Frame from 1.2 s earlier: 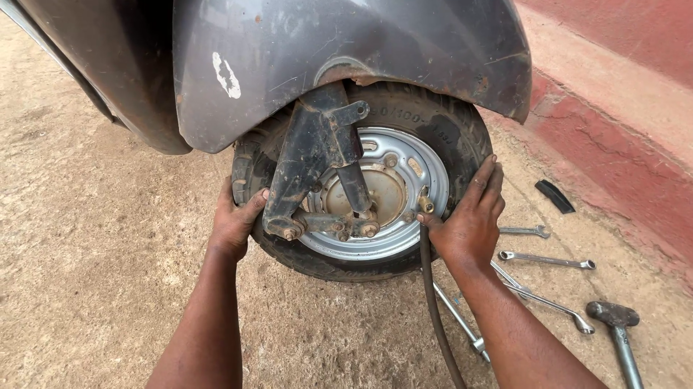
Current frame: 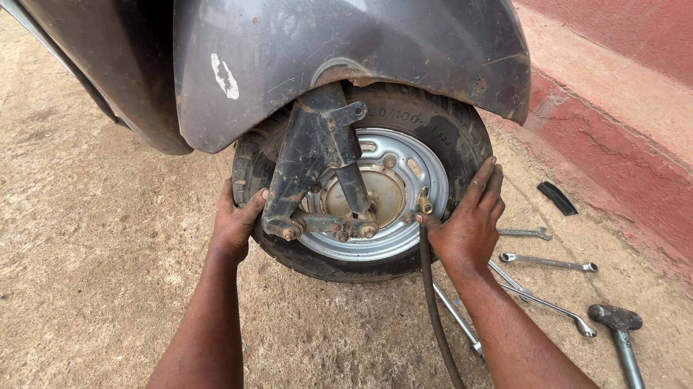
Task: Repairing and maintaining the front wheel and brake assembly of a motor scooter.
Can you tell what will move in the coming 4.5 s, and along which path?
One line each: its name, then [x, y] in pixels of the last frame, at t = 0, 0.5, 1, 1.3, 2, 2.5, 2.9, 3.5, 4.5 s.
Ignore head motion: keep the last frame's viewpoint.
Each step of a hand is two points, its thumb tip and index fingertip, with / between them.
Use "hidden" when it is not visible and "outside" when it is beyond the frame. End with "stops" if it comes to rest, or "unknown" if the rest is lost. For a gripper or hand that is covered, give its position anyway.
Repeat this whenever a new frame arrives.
black air hose with brass chuck: [430, 294] [434, 295] [432, 295] [433, 294] [434, 294] [433, 293] [434, 294] [465, 299] [419, 326]
scooter front wheel: [363, 189] [363, 190] [363, 191] [363, 191] [363, 191] [364, 193] [362, 193] [370, 198] [387, 196]
left hand: [268, 192]/[245, 175] [267, 192]/[240, 177] [269, 191]/[247, 175] [268, 192]/[247, 176] [269, 196]/[248, 174] [270, 198]/[247, 176] [267, 194]/[246, 178] [237, 158]/[209, 173] [384, 113]/[308, 109]
right hand: [418, 218]/[495, 161] [419, 217]/[495, 162] [419, 218]/[496, 163] [418, 219]/[494, 164] [419, 219]/[496, 164] [419, 219]/[494, 164] [417, 220]/[494, 164] [427, 277]/[462, 240] [470, 183]/[508, 151]

